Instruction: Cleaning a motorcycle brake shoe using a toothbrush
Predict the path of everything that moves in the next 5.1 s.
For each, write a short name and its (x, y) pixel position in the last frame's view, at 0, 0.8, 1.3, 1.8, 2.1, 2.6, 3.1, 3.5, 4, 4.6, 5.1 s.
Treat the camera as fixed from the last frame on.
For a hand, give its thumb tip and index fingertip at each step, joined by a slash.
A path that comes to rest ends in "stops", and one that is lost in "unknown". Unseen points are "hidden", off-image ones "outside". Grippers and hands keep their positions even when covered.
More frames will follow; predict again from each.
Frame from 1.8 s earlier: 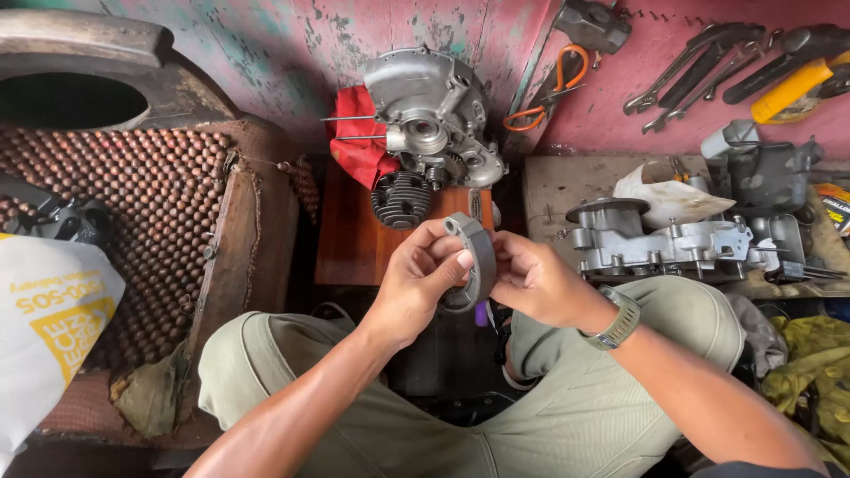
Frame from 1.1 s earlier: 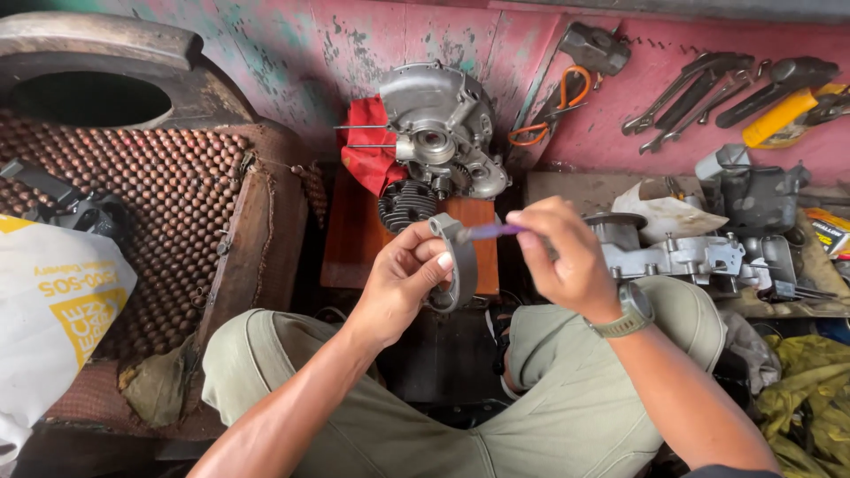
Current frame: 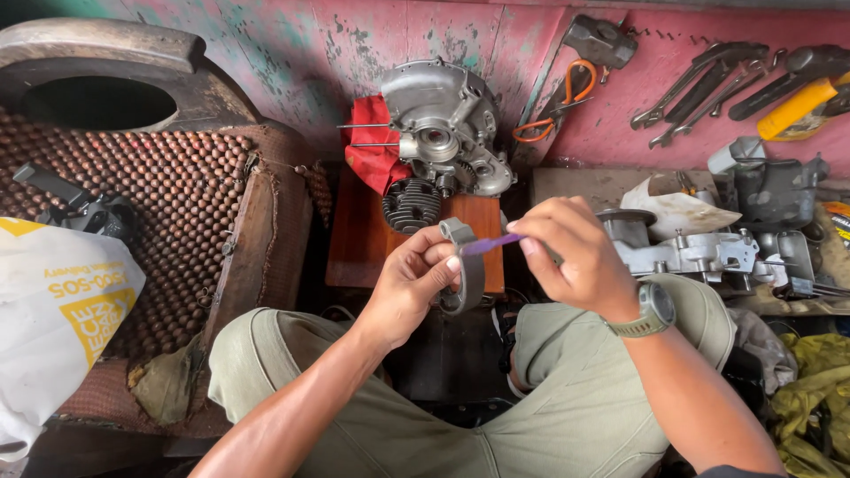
left hand: (455, 261)/(459, 232) (463, 262)/(466, 232) (458, 256)/(457, 226) (459, 254)/(462, 249) stops

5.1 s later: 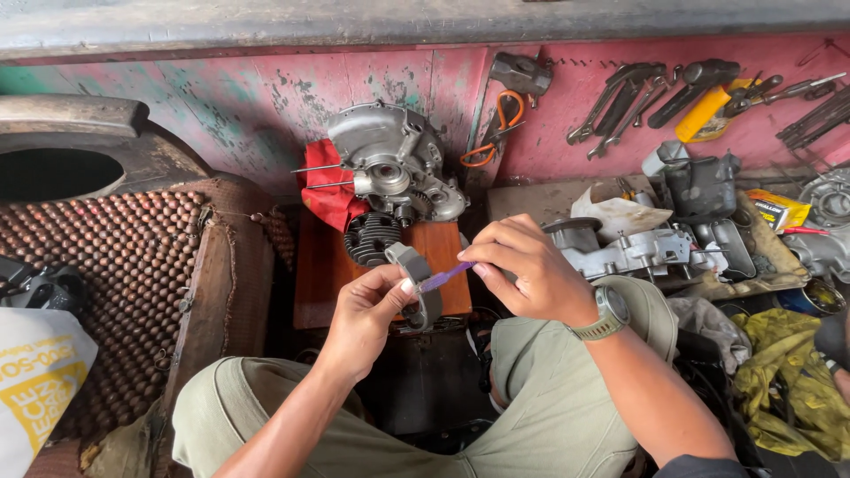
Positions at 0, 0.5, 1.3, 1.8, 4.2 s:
curved grey brake shoe: (422, 285) (423, 288) (418, 284) (412, 289) (443, 265)
left hand: (414, 284)/(419, 278) (415, 285)/(421, 280) (408, 283)/(414, 288) (404, 289)/(406, 300) (439, 264)/(439, 273)

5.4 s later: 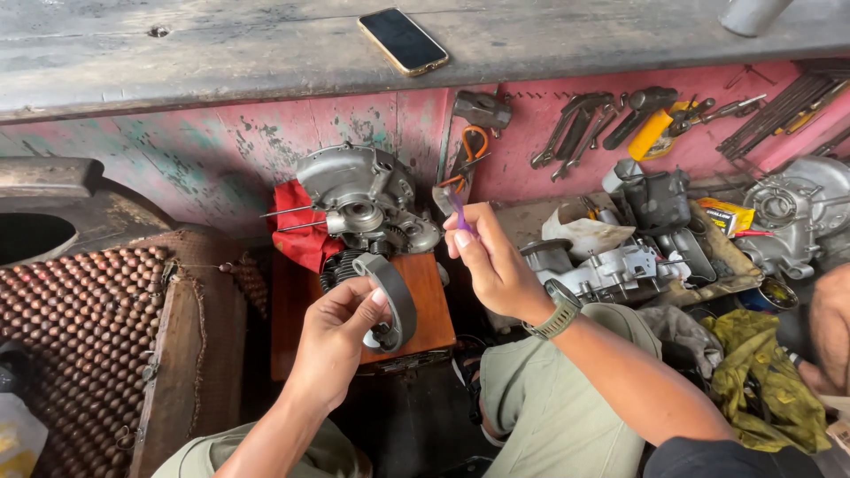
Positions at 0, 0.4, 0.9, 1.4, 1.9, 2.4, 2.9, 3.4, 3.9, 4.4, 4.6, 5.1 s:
curved grey brake shoe: (394, 300) (399, 302) (404, 295) (402, 297) (399, 295) (399, 298) (399, 296) (397, 296) (401, 307) (405, 316) stops
purple toothbrush: (460, 216) (461, 222) (466, 236) (436, 260) (432, 276) (420, 274) (424, 266) (422, 296) (427, 286) (425, 285) (424, 267) (434, 244)
left hand: (384, 294)/(391, 300) (390, 298)/(395, 299) (397, 294)/(403, 285) (397, 294)/(402, 287) (391, 291)/(397, 286) (388, 294)/(395, 286) (389, 295)/(395, 289) (390, 300)/(395, 291) (399, 312)/(399, 307) (406, 319)/(403, 314) (403, 318)/(399, 314) (400, 306)/(395, 303)
right hand: (464, 234)/(452, 229) (469, 240)/(453, 234) (473, 243)/(456, 240) (441, 263)/(434, 260) (440, 274)/(434, 262) (433, 276)/(422, 265) (439, 268)/(427, 256) (432, 281)/(419, 273) (435, 272)/(425, 262) (427, 276)/(417, 269) (429, 263)/(419, 256) (434, 261)/(428, 255)

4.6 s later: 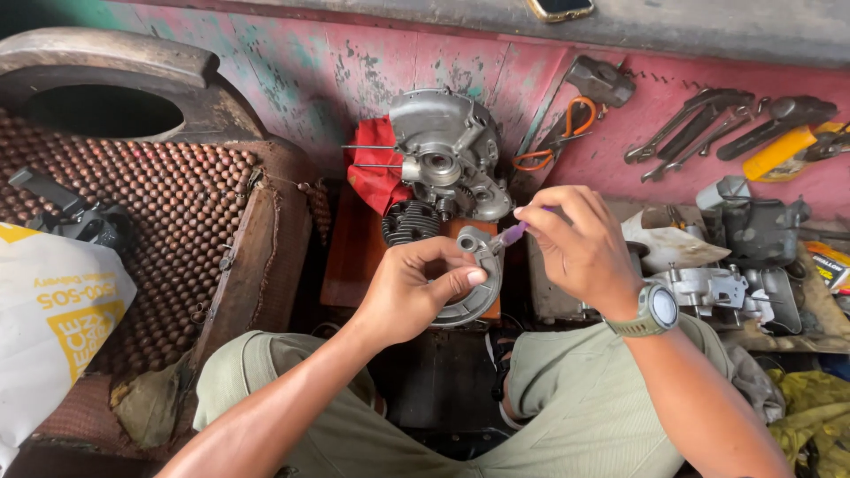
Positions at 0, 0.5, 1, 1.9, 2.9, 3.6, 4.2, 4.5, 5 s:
curved grey brake shoe: (483, 281) (481, 275) (469, 263) (452, 268) (441, 256) (434, 256) (428, 253) (430, 257) (438, 248)
purple toothbrush: (518, 230) (533, 209) (521, 240) (505, 243) (494, 264) (489, 260) (474, 284) (473, 303) (482, 277)
left hand: (481, 276)/(477, 271) (479, 264)/(473, 259) (465, 244)/(454, 246) (456, 242)/(456, 228) (443, 231)/(444, 200) (445, 234)/(443, 205) (439, 231)/(436, 201) (434, 235)/(433, 199) (416, 218)/(423, 191)
right hand: (525, 226)/(515, 217) (529, 226)/(523, 219) (520, 244)/(513, 232) (526, 240)/(519, 230) (517, 258)/(504, 246) (511, 265)/(501, 252) (499, 280)/(489, 269) (501, 293)/(487, 281) (502, 276)/(491, 263)

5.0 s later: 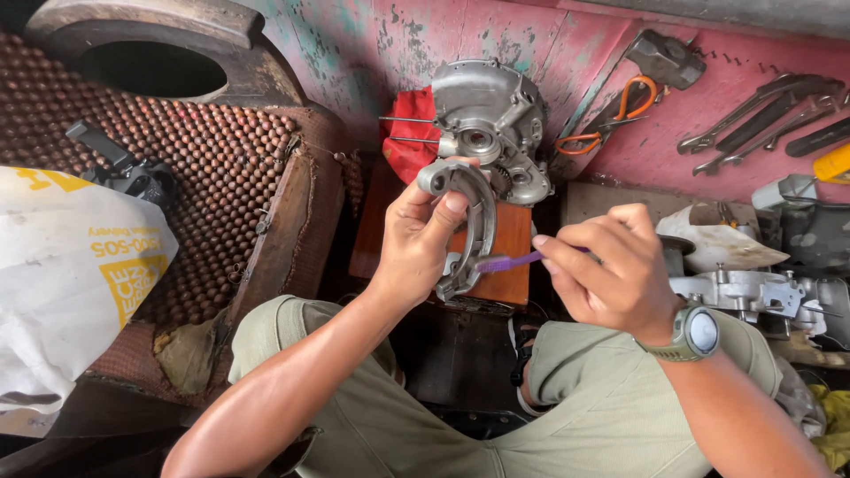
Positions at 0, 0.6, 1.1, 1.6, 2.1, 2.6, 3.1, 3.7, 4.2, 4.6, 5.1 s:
purple toothbrush: (525, 259) (525, 273) (519, 275) (520, 279) (521, 270) (509, 283) (557, 245) (522, 264) (537, 247) (557, 243) (544, 238)
left hand: (459, 192)/(469, 165) (459, 196)/(474, 169) (465, 204)/(474, 177) (456, 199)/(467, 170) (455, 204)/(464, 174) (461, 206)/(466, 175) (463, 206)/(467, 174) (463, 207)/(467, 176) (462, 206)/(464, 175) (461, 203)/(465, 172) (458, 201)/(455, 184)
right hand: (547, 260)/(535, 246) (548, 269)/(532, 257) (539, 272)/(520, 262) (542, 275)/(530, 263) (545, 265)/(528, 265) (541, 262)/(518, 268) (571, 229)/(552, 241) (542, 249)/(516, 261) (558, 239)/(520, 253) (577, 225)/(552, 235) (552, 232)/(534, 240)

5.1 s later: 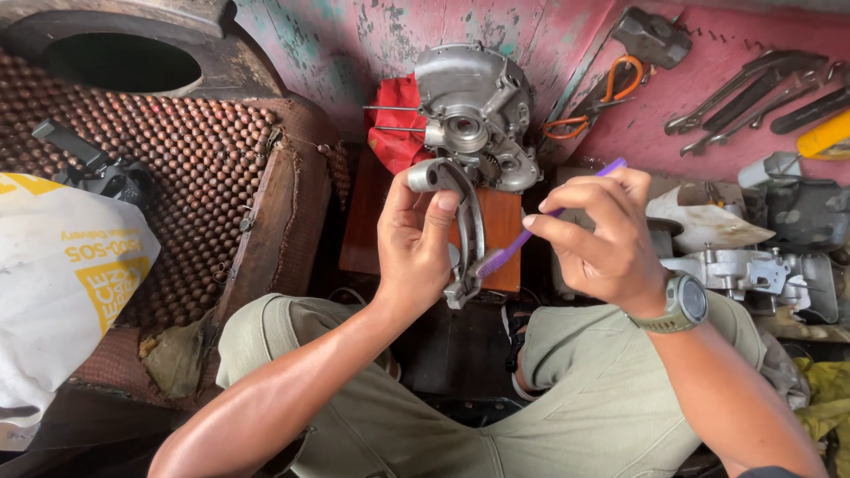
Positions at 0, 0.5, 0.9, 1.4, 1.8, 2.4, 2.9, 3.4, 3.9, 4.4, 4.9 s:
curved grey brake shoe: (469, 223) (448, 220) (448, 221) (402, 199) (398, 196) (391, 194) (384, 192) (387, 193) (391, 191) (386, 188) (421, 195)
purple toothbrush: (534, 228) (549, 224) (525, 244) (527, 220) (522, 221) (516, 230) (528, 208) (531, 217) (522, 216) (539, 208) (550, 191)
left hand: (445, 192)/(442, 175) (432, 179)/(414, 162) (434, 175)/(415, 160) (424, 174)/(398, 156) (423, 174)/(393, 158) (412, 170)/(381, 161) (402, 169)/(390, 148) (405, 169)/(392, 145) (409, 171)/(397, 147) (405, 168)/(394, 143) (412, 184)/(411, 135)
right hand: (542, 221)/(524, 231) (561, 212)/(549, 212) (535, 234)/(519, 238) (538, 214)/(529, 220) (531, 213)/(523, 217) (532, 218)/(520, 227) (546, 201)/(531, 206) (547, 210)/(530, 216) (545, 206)/(523, 213) (550, 203)/(535, 207) (571, 186)/(554, 184)

